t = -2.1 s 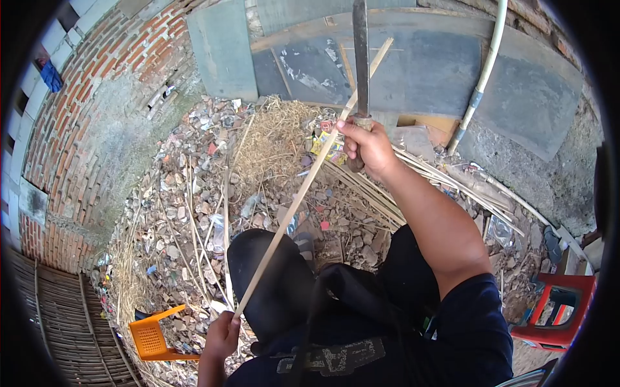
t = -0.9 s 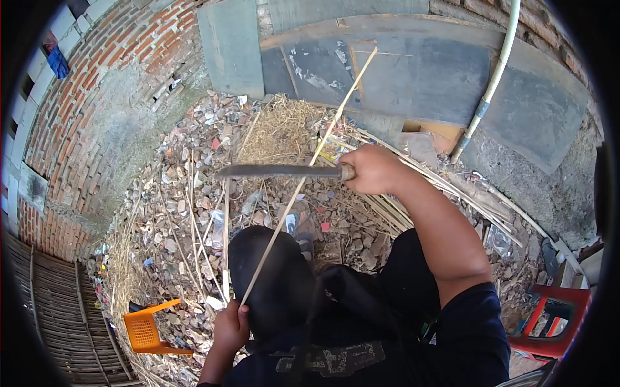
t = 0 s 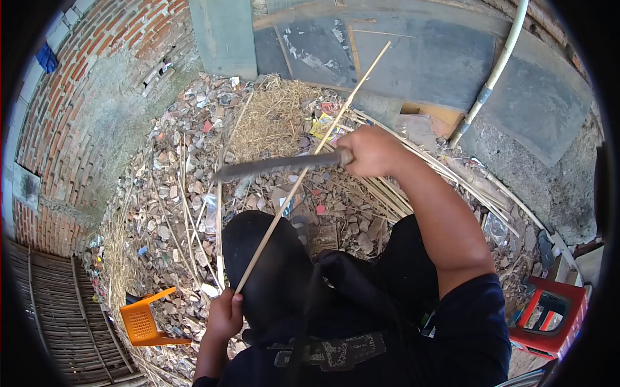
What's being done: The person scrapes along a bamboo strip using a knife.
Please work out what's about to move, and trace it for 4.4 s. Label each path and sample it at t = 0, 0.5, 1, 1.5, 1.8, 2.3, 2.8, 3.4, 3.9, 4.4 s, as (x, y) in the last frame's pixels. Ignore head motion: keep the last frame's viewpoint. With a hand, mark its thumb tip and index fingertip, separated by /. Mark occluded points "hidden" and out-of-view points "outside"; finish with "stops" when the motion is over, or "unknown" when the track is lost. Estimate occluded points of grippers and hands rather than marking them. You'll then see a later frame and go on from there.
long thin bamboo strip: (307, 167) (299, 162) (304, 170) (301, 163) (295, 163) (294, 163) (289, 165) (312, 169) (303, 171) (305, 165)
long knife with wooden handle: (289, 164) (309, 113) (327, 97) (317, 107) (323, 96) (332, 98) (337, 100) (290, 167) (289, 142) (295, 127)
right hand: (351, 165)/(350, 157) (355, 146)/(356, 140) (370, 132)/(371, 125) (368, 139)/(367, 134) (363, 137)/(362, 130) (355, 135)/(355, 129) (363, 138)/(366, 132) (350, 169)/(352, 158) (342, 164)/(343, 156) (350, 156)/(350, 150)

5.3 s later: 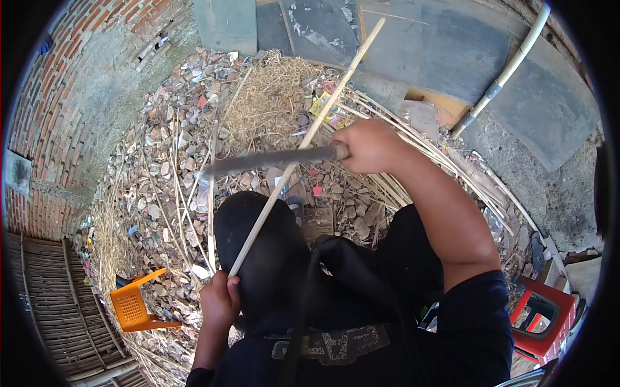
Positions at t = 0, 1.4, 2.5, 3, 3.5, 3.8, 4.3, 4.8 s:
long thin bamboo strip: (304, 145) (298, 164) (302, 161) (299, 163) (302, 155) (304, 154) stops
long knife with wooden handle: (283, 158) (320, 96) (310, 107) (346, 77) (312, 100) (332, 90) (337, 103) (308, 132)
left hand: (235, 276)/(227, 285) (256, 283)/(200, 246) (259, 283)/(214, 244) stops
right hand: (348, 157)/(346, 149) (370, 129)/(371, 122) (365, 134)/(368, 127) (385, 123)/(390, 117) (367, 137)/(371, 129) (379, 128)/(384, 122) (375, 135)/(377, 127) (375, 151)/(377, 138)

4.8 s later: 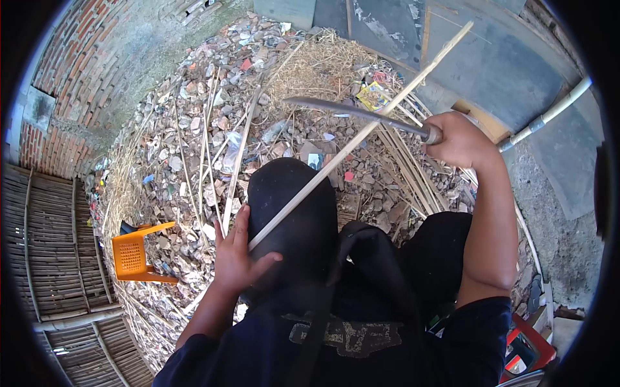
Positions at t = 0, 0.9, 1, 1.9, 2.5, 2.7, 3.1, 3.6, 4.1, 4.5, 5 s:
long thin bamboo strip: (362, 134) (352, 137) (350, 137) (364, 131) (367, 133) (346, 143) (354, 130) (354, 131) (357, 136) (359, 140) (349, 122)
long knife with wooden handle: (368, 115) (386, 91) (382, 90) (388, 79) (364, 120) (405, 79) (376, 97) (386, 79) (395, 81) (434, 83) (384, 97)
left hand: (282, 258)/(241, 206) (264, 243)/(242, 234) (260, 241)/(242, 238) (260, 242)/(243, 240) (249, 245)/(236, 247) (233, 255)/(222, 257) (239, 252)/(238, 255) (241, 245)/(235, 252) (237, 245)/(231, 254) (236, 244)/(229, 253) (240, 243)/(238, 255)
right hand: (430, 150)/(433, 139) (427, 136)/(426, 128) (428, 133)/(429, 126) (432, 128)/(433, 121) (433, 130)/(430, 119) (445, 124)/(443, 115) (432, 131)/(432, 123) (427, 128)/(430, 122) (439, 129)/(438, 120) (452, 120)/(451, 114) (439, 133)/(439, 122)

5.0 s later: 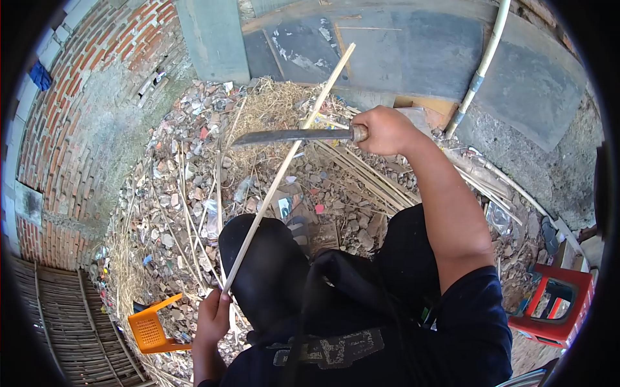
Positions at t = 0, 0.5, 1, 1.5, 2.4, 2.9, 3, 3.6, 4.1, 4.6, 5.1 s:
long thin bamboo strip: (285, 166) (288, 167) (295, 165) (293, 174) (279, 164) (283, 162) (285, 165) (280, 170) (285, 177) (290, 178) (290, 179)
long knife with wooden handle: (302, 134) (299, 123) (300, 130) (323, 111) (286, 137) (279, 166) (281, 164) (307, 107) (283, 150) (284, 164) (294, 137)
left hand: (225, 293)/(228, 304) (225, 296)/(224, 299) (227, 294)/(227, 300) (216, 295)/(216, 303) (225, 288)/(227, 293) (229, 286)/(228, 288) (228, 286)/(227, 289) (224, 290)/(225, 293) (223, 294)/(224, 297) stops
right hand: (363, 144)/(361, 134) (352, 146)/(355, 136) (360, 142)/(357, 136) (374, 128)/(373, 119) (342, 152)/(342, 144) (336, 164)/(338, 158) (337, 164)/(338, 159) (347, 139)/(348, 135) (339, 159)/(341, 149) (349, 158)/(347, 152) (346, 155)/(344, 146)

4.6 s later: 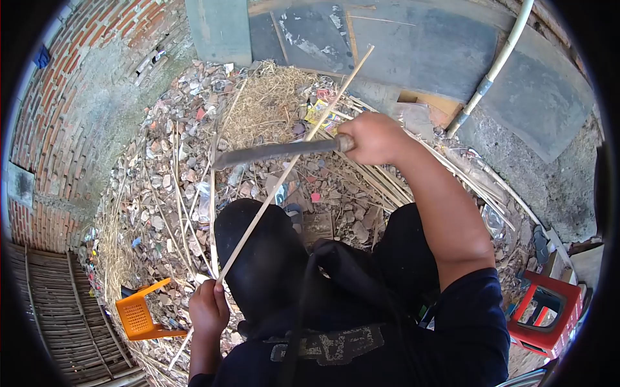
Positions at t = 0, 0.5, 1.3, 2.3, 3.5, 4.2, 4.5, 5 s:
long thin bamboo strip: (292, 164) (292, 165) (290, 162) (287, 158) (277, 172) (274, 183) (276, 156) (284, 145)
long knife with wooden handle: (288, 149) (300, 121) (297, 122) (284, 142) (296, 133) (397, 67) (384, 46) (280, 124)
left hand: (217, 284)/(218, 288) (221, 286)/(220, 289) (221, 283)/(220, 288) (219, 287)/(219, 292) (200, 297)/(202, 305) (193, 306)/(195, 314) (207, 295)/(206, 298) (220, 285)/(225, 290)
right hand: (356, 147)/(354, 141) (353, 144)/(351, 135) (352, 143)/(352, 136) (348, 144)/(345, 139) (362, 132)/(356, 125) (405, 105)/(409, 100) (394, 98)/(402, 94) (351, 140)/(345, 127)

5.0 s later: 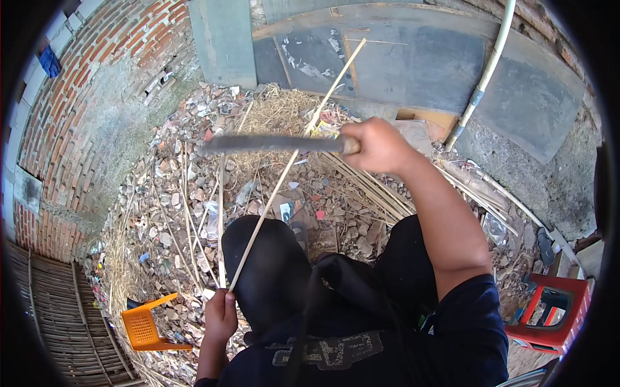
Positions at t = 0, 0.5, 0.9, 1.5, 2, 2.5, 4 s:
long thin bamboo strip: (290, 164) (300, 169) (303, 173) (294, 170) (291, 179) (293, 174) (304, 182)
long knife with wooden handle: (286, 143) (291, 161) (304, 132) (309, 117) (328, 104) (316, 114) (298, 157)
right hand: (349, 156)/(343, 145) (351, 167)/(348, 159) (363, 153)/(361, 144) (357, 146)/(356, 140) (366, 138)/(366, 132) (362, 142)/(362, 136) (357, 157)/(355, 149)

